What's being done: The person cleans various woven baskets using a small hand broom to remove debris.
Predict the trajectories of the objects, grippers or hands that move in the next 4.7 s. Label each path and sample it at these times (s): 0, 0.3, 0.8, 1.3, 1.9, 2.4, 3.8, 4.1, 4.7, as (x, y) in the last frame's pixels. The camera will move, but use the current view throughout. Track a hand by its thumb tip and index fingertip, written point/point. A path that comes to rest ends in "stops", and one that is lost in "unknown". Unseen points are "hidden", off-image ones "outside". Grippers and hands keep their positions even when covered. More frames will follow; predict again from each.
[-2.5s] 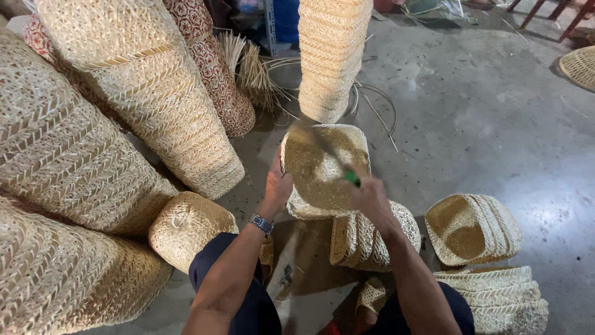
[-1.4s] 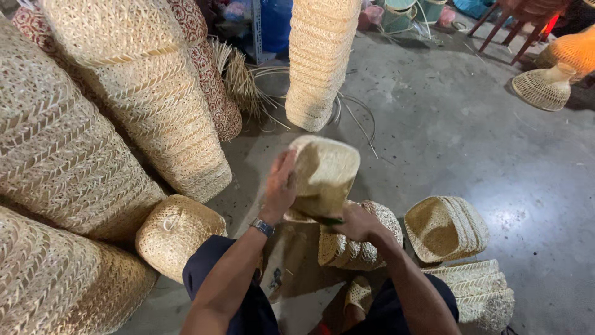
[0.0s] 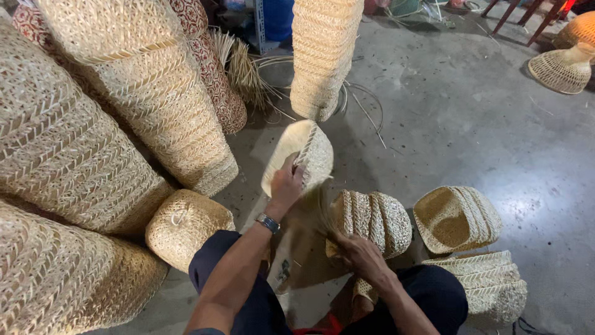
small hand broom with green handle: (327, 221) (376, 165) (361, 136) (305, 175) (381, 190) (372, 195) (459, 157) (429, 161) (376, 191)
square woven basket with loop: (299, 160) (307, 164) (305, 169) (286, 136) (206, 147) (176, 224) (186, 234) stops
square woven basket with loop: (338, 219) (338, 219) (338, 219) (338, 219) (338, 219) (338, 219) (338, 219) (340, 228) (359, 245)
short stack of nested woven baskets: (377, 224) (377, 224) (377, 224) (377, 224) (377, 224) (377, 224) (377, 224) (377, 224) (397, 233)
left hand: (303, 166)/(300, 155) (290, 164)/(286, 170) (275, 161)/(276, 165) (270, 152)/(270, 154) (166, 172)/(172, 158) (140, 258)/(148, 243) (336, 213)/(330, 197) (343, 229)/(331, 224) (368, 230)/(368, 229)
right hand: (341, 242)/(333, 232) (394, 202)/(395, 188) (396, 173)/(393, 159) (342, 215)/(334, 200) (400, 220)/(400, 213) (388, 227)/(393, 218) (436, 186)/(435, 187) (412, 195)/(421, 194) (376, 220)/(389, 222)

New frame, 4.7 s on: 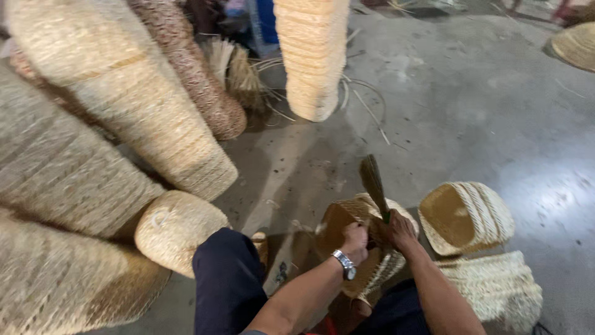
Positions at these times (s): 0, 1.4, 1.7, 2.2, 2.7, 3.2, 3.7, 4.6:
small hand broom with green handle: (375, 188) (420, 180) (374, 164) (329, 195) (301, 244) (378, 183) (382, 165) (343, 215)
square woven basket with loop: (355, 244) (364, 196) (319, 193) (309, 212) (300, 202) (320, 223) (305, 194) (290, 158)
short stack of nested woven baskets: (395, 233) hidden (362, 298) stops
left hand: (366, 229)/(364, 228) (312, 235)/(278, 212) (289, 217)/(275, 198) (271, 227)/(260, 196) (267, 219)/(257, 198) (286, 227)/(274, 211) (316, 237)/(315, 231) (251, 170)/(262, 175)
right hand: (373, 219)/(388, 221) (396, 214)/(399, 208) (368, 210)/(375, 211) (342, 223)/(347, 219) (331, 263)/(330, 251) (366, 227)/(381, 215) (377, 217)/(385, 196) (355, 241)/(353, 228)

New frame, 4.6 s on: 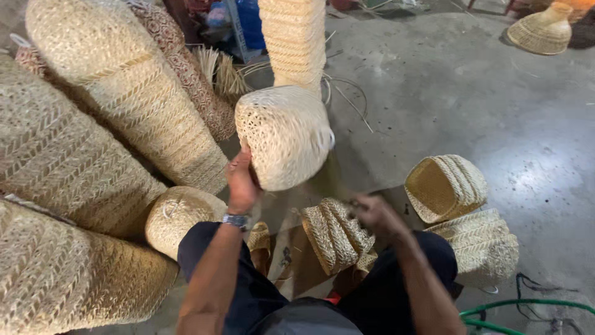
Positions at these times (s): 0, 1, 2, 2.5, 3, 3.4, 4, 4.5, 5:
small hand broom with green handle: (337, 184) (383, 166) (367, 177) (366, 180) (363, 179) (399, 155) (343, 196) (352, 199) (371, 155)
square woven basket with loop: (284, 137) (175, 210) (177, 220) (179, 218) (187, 218) (182, 217) stops
square woven basket with loop: (319, 240) (319, 240) (319, 240) (319, 240) (319, 240) (319, 240) (319, 221) (319, 226) (278, 163)
short stack of nested woven baskets: (348, 234) (348, 234) (348, 234) (348, 234) (348, 234) (348, 234) (352, 213) (354, 218) (335, 219)
left hand: (250, 153)/(260, 157) (143, 238)/(156, 225) (204, 196)/(171, 184) (186, 195)/(162, 188) (190, 203)/(164, 193) (269, 189)/(266, 187) (331, 227)/(332, 235) (324, 226)/(324, 232) (295, 210)/(293, 210)
right hand: (350, 204)/(347, 195) (391, 191)/(390, 189) (378, 203)/(380, 195) (381, 208)/(387, 197) (378, 207)/(385, 196) (384, 191)/(386, 186) (338, 219)/(351, 210) (350, 222)/(365, 217) (355, 188)/(359, 191)

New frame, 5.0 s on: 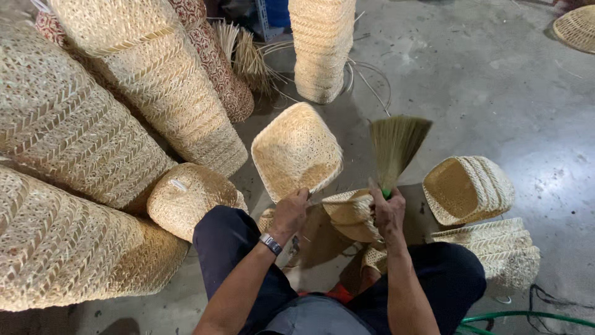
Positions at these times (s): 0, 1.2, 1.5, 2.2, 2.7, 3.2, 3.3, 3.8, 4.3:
small hand broom with green handle: (394, 154) (328, 197) (358, 154) (388, 150) (334, 215) (349, 182) (352, 175) (355, 161) (361, 170)
square woven basket with loop: (297, 154) (316, 179) (321, 191) (326, 182) (279, 131) (316, 143) (308, 137) (288, 142) (157, 154)
left hand: (306, 200)/(303, 200) (279, 188)/(273, 156) (286, 190)/(275, 165) (324, 231)/(334, 215) (294, 170)/(292, 165) (282, 153)/(288, 143) (283, 149)/(287, 140) (275, 148)/(278, 145) (124, 189)/(127, 171)
right hand: (373, 186)/(376, 189) (346, 203)/(348, 205) (374, 191)/(380, 183) (374, 188)/(380, 185) (366, 217)/(360, 202) (388, 180)/(385, 169) (367, 196)/(367, 188) (373, 183)/(370, 186) (371, 192)/(371, 190)

